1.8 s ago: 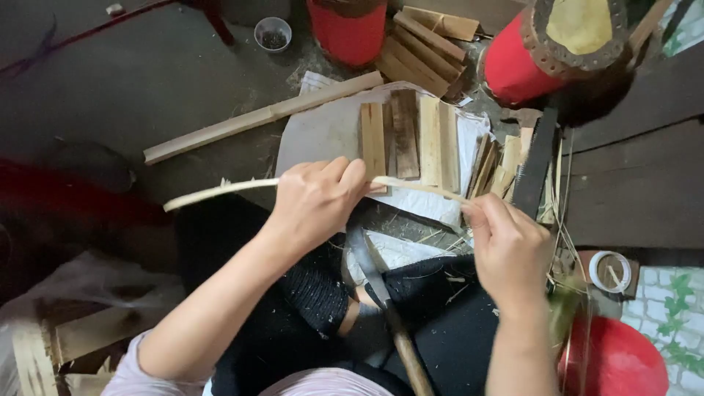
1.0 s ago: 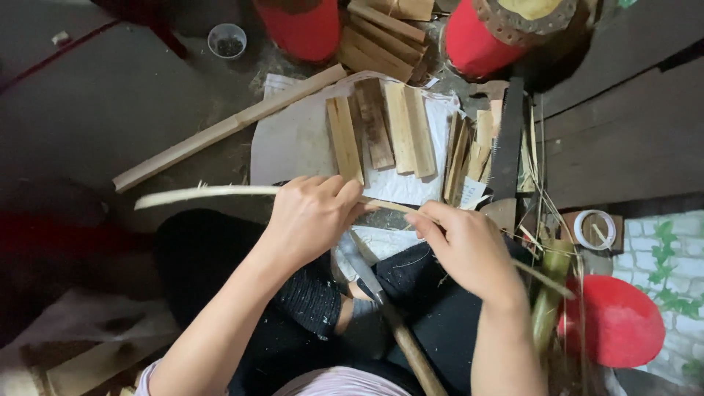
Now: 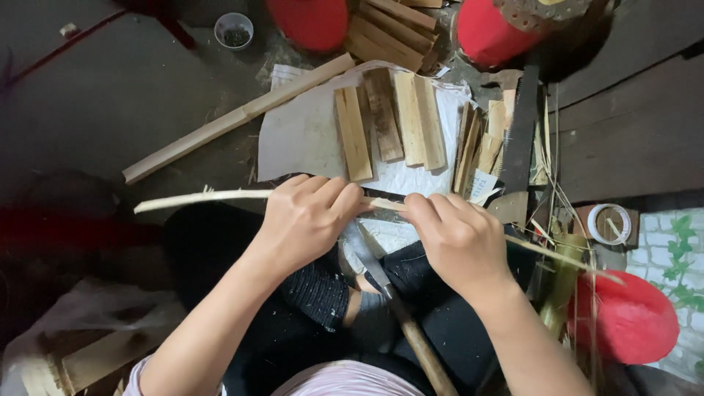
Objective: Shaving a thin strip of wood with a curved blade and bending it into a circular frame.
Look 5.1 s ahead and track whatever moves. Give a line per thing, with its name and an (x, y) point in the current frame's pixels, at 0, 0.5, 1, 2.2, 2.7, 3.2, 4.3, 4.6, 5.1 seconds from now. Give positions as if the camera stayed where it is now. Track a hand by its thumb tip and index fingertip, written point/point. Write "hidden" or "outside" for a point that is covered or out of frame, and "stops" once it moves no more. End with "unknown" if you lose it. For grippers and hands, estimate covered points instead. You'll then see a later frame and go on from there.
long thin bamboo strip: (380, 204) (377, 199) (390, 200) (396, 200) (370, 196) (381, 186) (382, 195) (392, 171) (358, 181)
left hand: (369, 198)/(346, 201) (363, 198)/(344, 205) (370, 201)/(349, 201) (384, 201)/(360, 208) (373, 206)/(338, 196) (372, 185)/(336, 204) (367, 194)/(347, 209) (359, 196)/(356, 223) (336, 196)/(344, 218)
right hand: (400, 204)/(421, 215) (396, 198)/(418, 210) (396, 195)/(419, 209) (402, 198)/(422, 211) (413, 204)/(425, 214) (416, 194)/(426, 206) (404, 194)/(413, 192) (387, 229)/(401, 218) (354, 262)/(369, 268)

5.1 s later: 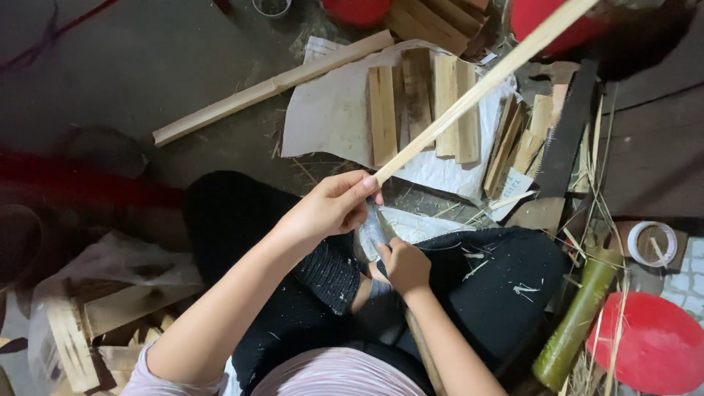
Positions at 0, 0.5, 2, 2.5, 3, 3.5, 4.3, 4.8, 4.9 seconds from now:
long thin bamboo strip: (396, 164) (339, 158) (390, 275) (370, 226) (392, 228) (387, 243) (377, 263) (396, 232) (395, 238)
curved sickle with wooden handle: (399, 280) (398, 291) (369, 344) (436, 317) (378, 332) (369, 330) (358, 348) (385, 341) (376, 344)
left hand: (371, 177)/(377, 201) (319, 182)/(338, 185) (329, 313)/(332, 315) (327, 257)/(341, 261) (337, 263)/(352, 261) (332, 270)/(338, 268) (311, 299)/(315, 297) (344, 262)/(353, 263) (336, 269)/(339, 271)
right hand: (379, 246)/(393, 254) (390, 256)/(385, 270) (361, 363)/(355, 338) (434, 337)/(417, 303) (378, 344)/(363, 327) (374, 347)/(364, 313) (362, 367)/(351, 341) (390, 349)/(366, 334) (373, 349)/(354, 338)

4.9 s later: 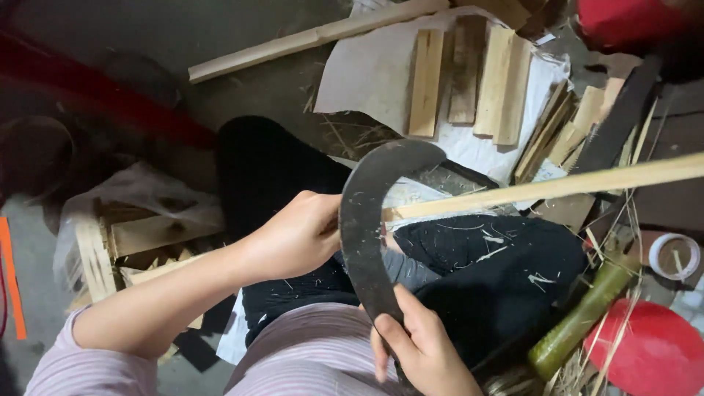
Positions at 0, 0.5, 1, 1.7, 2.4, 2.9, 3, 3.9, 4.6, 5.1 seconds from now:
long thin bamboo strip: (418, 210) (409, 244) (394, 255) (392, 234) (323, 206) (368, 168) (383, 159) (459, 142) (421, 190) (417, 186)
curved sickle with wooden handle: (382, 308) (371, 311) (472, 300) (406, 299) (660, 372) (410, 268) (405, 268) (423, 268) stops
short bamboo sliver: hidden hidden (440, 273) (456, 241) (511, 284) (511, 284) (511, 284) (630, 326) (684, 305) (684, 305)
left hand: (352, 231)/(355, 234) (333, 254)/(331, 257) (311, 259)/(313, 277) (338, 242)/(341, 255) (282, 220)/(290, 236) (334, 182)/(337, 194) (342, 175)/(340, 192) (404, 165)/(400, 152) (414, 190)/(394, 194) (414, 182)/(397, 186)
right hand: (377, 316)/(360, 303) (372, 322)/(351, 311) (483, 309)/(466, 293) (401, 304)/(392, 304) outside (399, 222)/(392, 233) (392, 220)/(387, 225) (620, 283)/(616, 275) (443, 200)/(463, 217) (445, 198)/(466, 217)

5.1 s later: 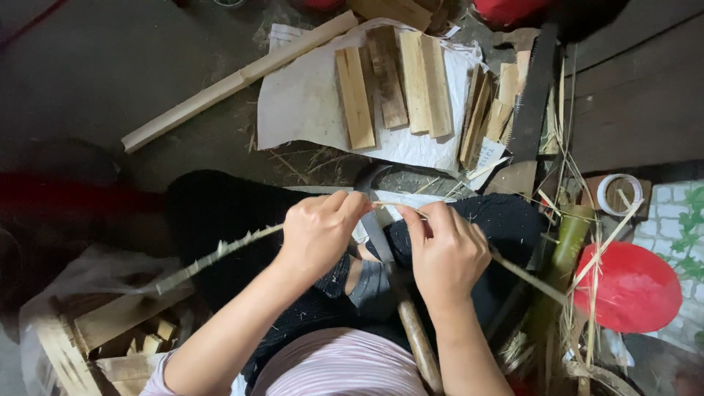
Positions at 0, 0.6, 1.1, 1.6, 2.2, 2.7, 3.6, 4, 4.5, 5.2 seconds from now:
long thin bamboo strip: (372, 204) (374, 203) (382, 175) (393, 166) (440, 88) (481, 30) (372, 130) (346, 165) (343, 218) (340, 221)
left hand: (368, 201)/(353, 209) (366, 204)/(348, 213) (326, 188)/(309, 200) (192, 137)/(155, 47) (268, 151)/(260, 176) (280, 173)/(301, 157) (212, 168)/(243, 161) (350, 163)/(343, 158) (350, 205)/(346, 209) (340, 223)/(349, 217)
right hand: (400, 208)/(422, 221) (391, 204)/(407, 217) (487, 195)/(495, 212) (489, 212)/(504, 204) (540, 211)/(531, 231) (625, 252)/(589, 233) (518, 220)/(496, 202) (481, 221)/(472, 198) (465, 190)/(471, 195) (456, 197)/(463, 200)

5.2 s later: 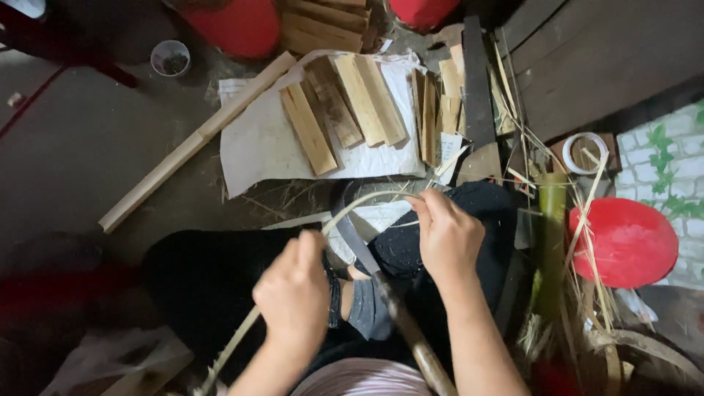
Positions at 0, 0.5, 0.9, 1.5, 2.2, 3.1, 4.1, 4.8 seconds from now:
long thin bamboo strip: (308, 251) (306, 258) (311, 269) (268, 250) (289, 258) (287, 246) (286, 258) (273, 270)
left hand: (307, 252)/(314, 245) (309, 255)/(313, 255) (318, 259)/(320, 258) (340, 236)/(329, 229) (332, 210)/(322, 228) (344, 229)/(325, 237) (338, 217)/(325, 236) (328, 269)/(307, 264)
right hand: (415, 198)/(421, 200) (409, 204)/(418, 206) (409, 204)/(413, 203) (372, 237)/(386, 242) (391, 214)/(399, 233) (385, 225)/(404, 250) (379, 222)/(389, 247) (400, 243)/(397, 238)

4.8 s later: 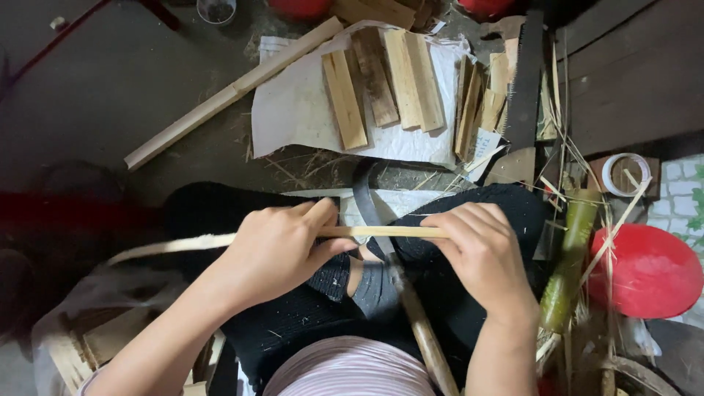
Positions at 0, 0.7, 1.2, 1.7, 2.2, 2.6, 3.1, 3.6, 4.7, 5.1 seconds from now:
long thin bamboo strip: (292, 233) (292, 235) (290, 238) (285, 232) (157, 154) (217, 184) (325, 219) (327, 285) (396, 358) (395, 361)
left hand: (347, 242)/(326, 234) (352, 203)/(345, 216) (350, 200)/(343, 211) (346, 212)/(337, 222) outside (91, 172)/(140, 166) (161, 201)/(184, 178) (189, 180)/(204, 205) (363, 265)/(353, 290) (364, 282)/(353, 305)
right hand: (423, 228)/(421, 222) (409, 216)/(411, 243) (406, 214)/(406, 238) (415, 217)/(412, 224) (522, 192)/(505, 175) (489, 188)/(452, 165) (520, 185)/(499, 195) (494, 181)/(482, 223) (404, 241)/(395, 264) (398, 262)/(387, 284)

